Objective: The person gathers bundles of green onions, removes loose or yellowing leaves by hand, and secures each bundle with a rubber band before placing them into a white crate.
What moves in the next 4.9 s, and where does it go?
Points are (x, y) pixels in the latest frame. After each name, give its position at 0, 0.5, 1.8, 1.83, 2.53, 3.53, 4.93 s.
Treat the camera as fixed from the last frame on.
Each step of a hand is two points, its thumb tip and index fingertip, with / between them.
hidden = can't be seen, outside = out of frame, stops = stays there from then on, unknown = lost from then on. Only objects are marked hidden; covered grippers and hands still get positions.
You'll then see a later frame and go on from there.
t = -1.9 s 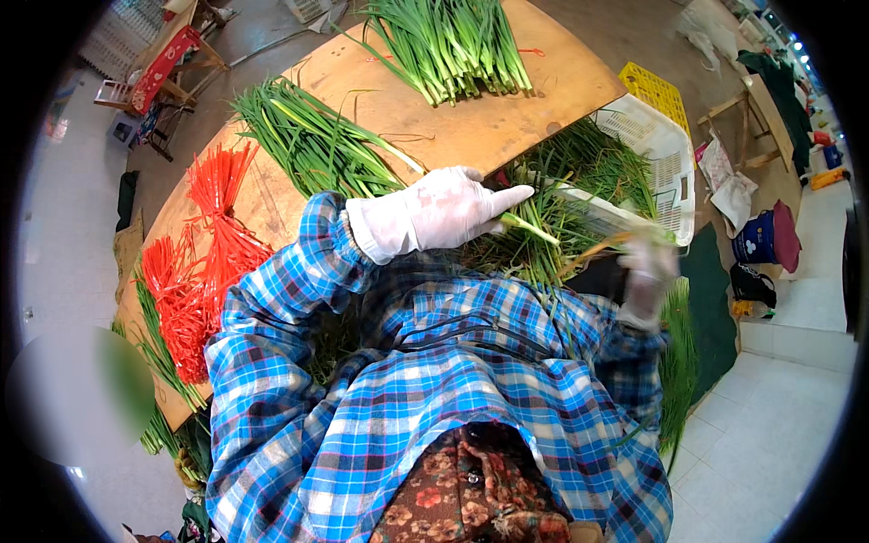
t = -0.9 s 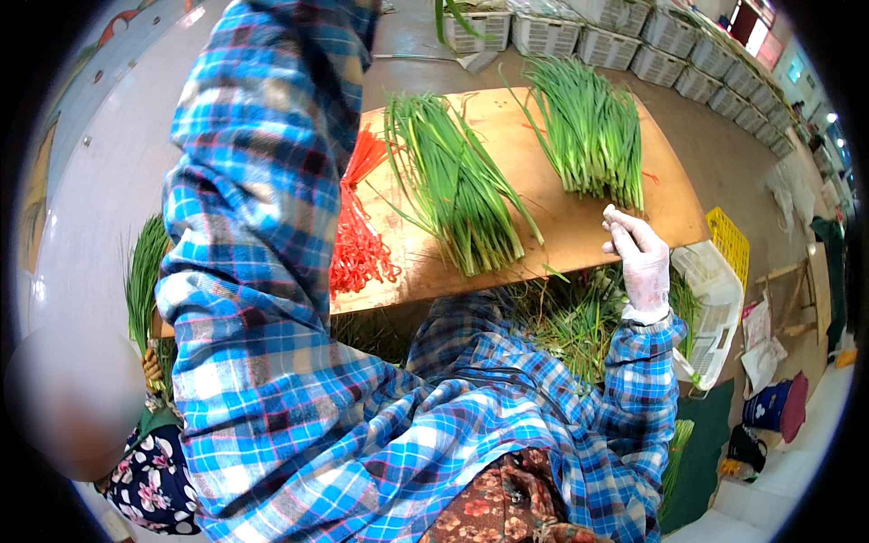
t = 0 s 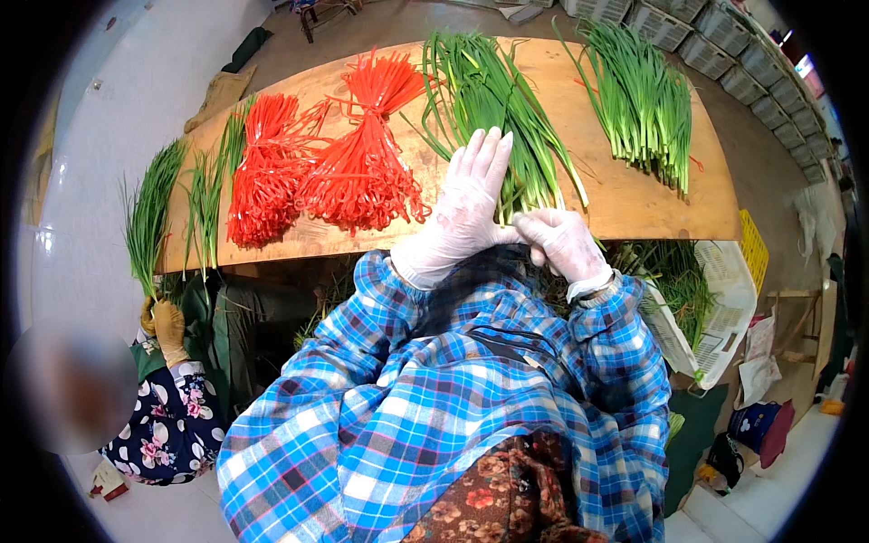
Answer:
handful of green onions: hidden hidden (465, 193) (465, 194) (455, 200) (444, 180) (456, 171)
left hand: (527, 236)/(508, 137) (496, 255)/(461, 190) (480, 227)/(491, 235) (480, 229)/(491, 237) (469, 240)/(490, 225) (462, 215)/(482, 204) (480, 192)/(495, 190)
right hand: (519, 223)/(516, 228) (525, 217)/(527, 207) (561, 295)/(554, 270) (558, 291)/(550, 262) (591, 218)/(602, 213) (509, 225)/(514, 230) (532, 184)/(549, 188)

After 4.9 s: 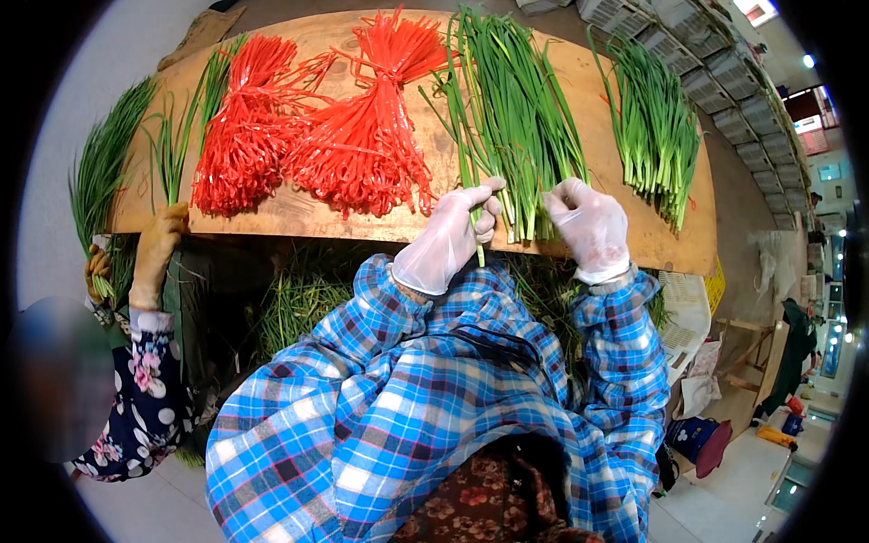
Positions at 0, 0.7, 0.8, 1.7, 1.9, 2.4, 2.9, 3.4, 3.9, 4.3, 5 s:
handful of green onions: (466, 160) (456, 156) (454, 155) (460, 154) (459, 155) (465, 157) (484, 161) (481, 162) (470, 164) stops
thin dry leaf strip: hidden hidden hidden hidden hidden hidden hidden hidden (572, 102) (637, 100) (607, 89)
left hand: (490, 189)/(502, 187) (478, 187)/(491, 183) (477, 186)/(490, 183) (485, 190)/(496, 185) (482, 189)/(494, 183) (496, 187)/(508, 188) (515, 190)/(519, 198) (511, 195)/(515, 203) (495, 198)/(504, 211) (494, 202)/(500, 218) (497, 203)/(497, 216)
right hand: (549, 194)/(564, 201) (526, 203)/(533, 210) (513, 213)/(521, 220) (592, 321)/(601, 323) (528, 234)/(548, 239) (549, 194)/(550, 209) (559, 211)/(557, 224) (566, 281)/(571, 275) (620, 105)/(611, 109) (678, 98)/(667, 90) (639, 72)/(624, 70)

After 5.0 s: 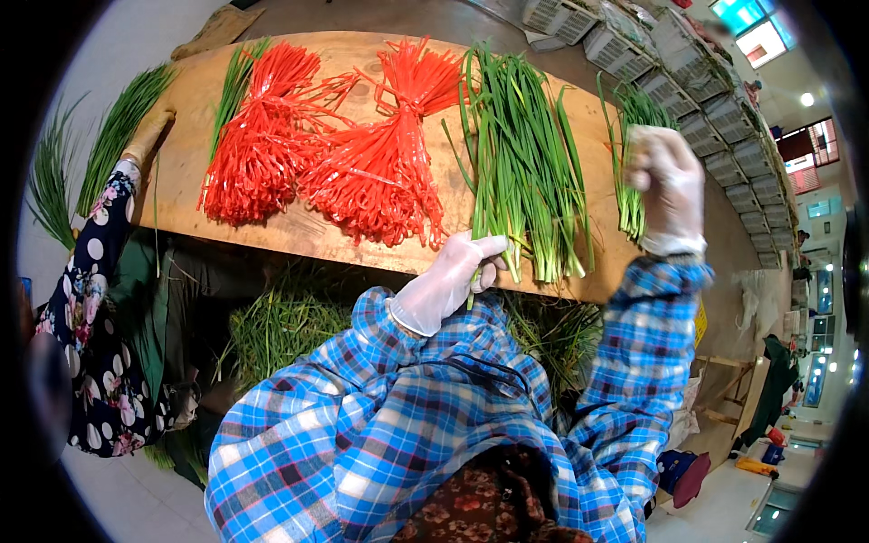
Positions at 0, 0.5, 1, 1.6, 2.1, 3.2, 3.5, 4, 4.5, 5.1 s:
handful of green onions: (482, 204) (477, 196) (486, 187) (492, 183) (518, 180) (519, 191) (505, 187) (529, 196) (531, 192) (515, 174)
loose green onion leaf: hidden hidden hidden hidden hidden hidden hidden hidden (512, 244) (546, 347)
left hand: (503, 243)/(502, 256) (497, 222)/(509, 228) (500, 229)/(518, 221) (502, 216)/(523, 214) (548, 207)/(557, 221) (546, 229)/(549, 237) (527, 223)/(533, 230) (555, 236)/(553, 245) (558, 238)/(554, 253) (517, 211)/(530, 216)
right hand: (648, 136)/(635, 132) (636, 344)/(636, 325) (576, 254)/(582, 257) (606, 314)/(609, 304) (582, 273)/(589, 276) (609, 260)/(606, 263) (629, 285)/(623, 289) (557, 271)/(575, 263) (550, 279)/(556, 277) (582, 373)/(584, 370)

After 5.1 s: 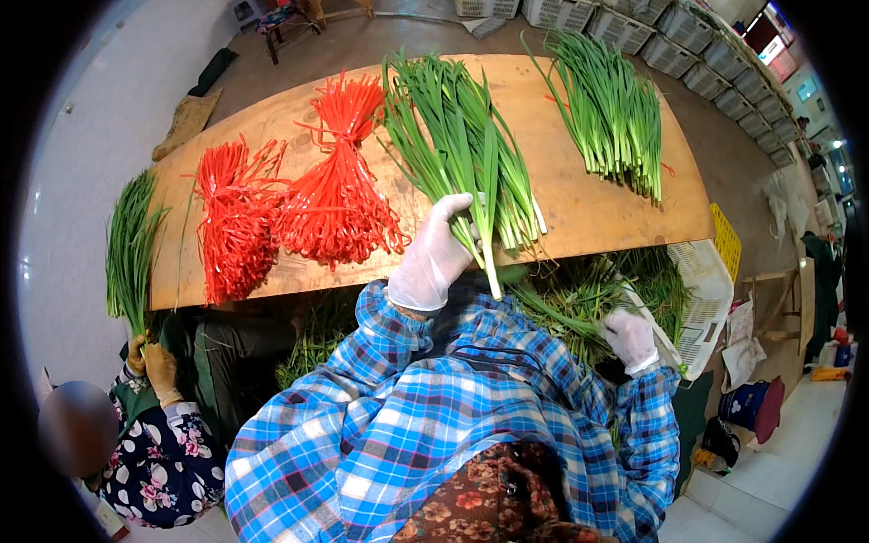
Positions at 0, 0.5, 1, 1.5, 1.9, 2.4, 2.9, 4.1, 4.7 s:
yellow-tipped onion leaf: hidden hidden hidden (530, 158) (633, 206) (596, 316) hidden hidden hidden
left hand: (464, 193)/(480, 193) (460, 186)/(484, 195) (478, 190)/(495, 186) (500, 195)/(490, 221) (499, 192)/(491, 208) (485, 185)/(477, 201) (458, 178)/(453, 197) (478, 177)/(494, 179) (492, 189)/(505, 196)
right hand: (603, 330)/(605, 327) (525, 224)/(545, 219) (560, 216)/(549, 229) (521, 236)/(521, 239) (548, 249)/(550, 248) (570, 329)/(566, 335) (558, 311)/(550, 307) (516, 238)/(519, 201) (510, 213)/(506, 220)

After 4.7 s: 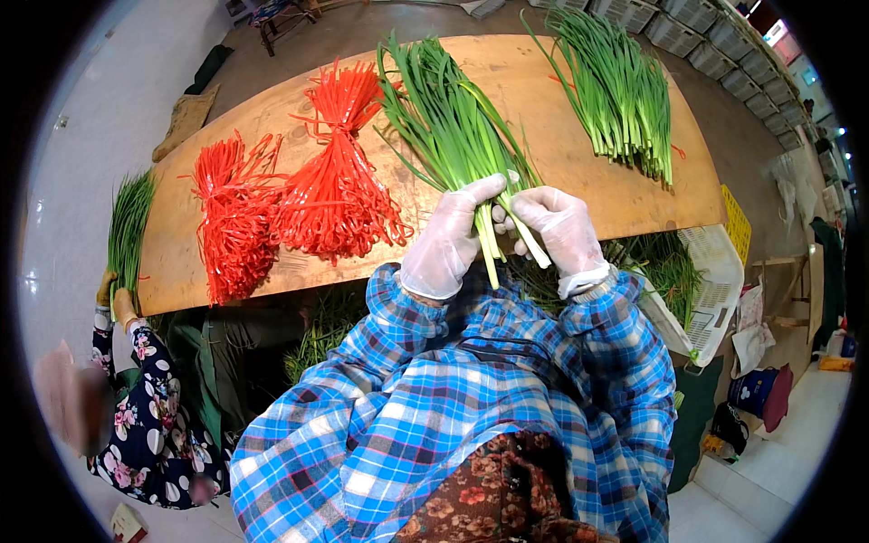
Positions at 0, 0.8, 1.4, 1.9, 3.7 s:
handful of green onions: (459, 147) (448, 140) (454, 137) (444, 137) (434, 139)
wilted onion leaf: hidden (537, 164) (537, 164) (537, 164) (524, 114)
left hand: (497, 176)/(511, 183) (487, 169)/(499, 169) (490, 177)/(508, 171) (475, 190)/(494, 180) (459, 179)/(481, 164)
right hand: (517, 201)/(513, 208) (599, 326)/(609, 326) (533, 228)/(511, 257) (530, 227)/(513, 262) (526, 147)/(538, 148)

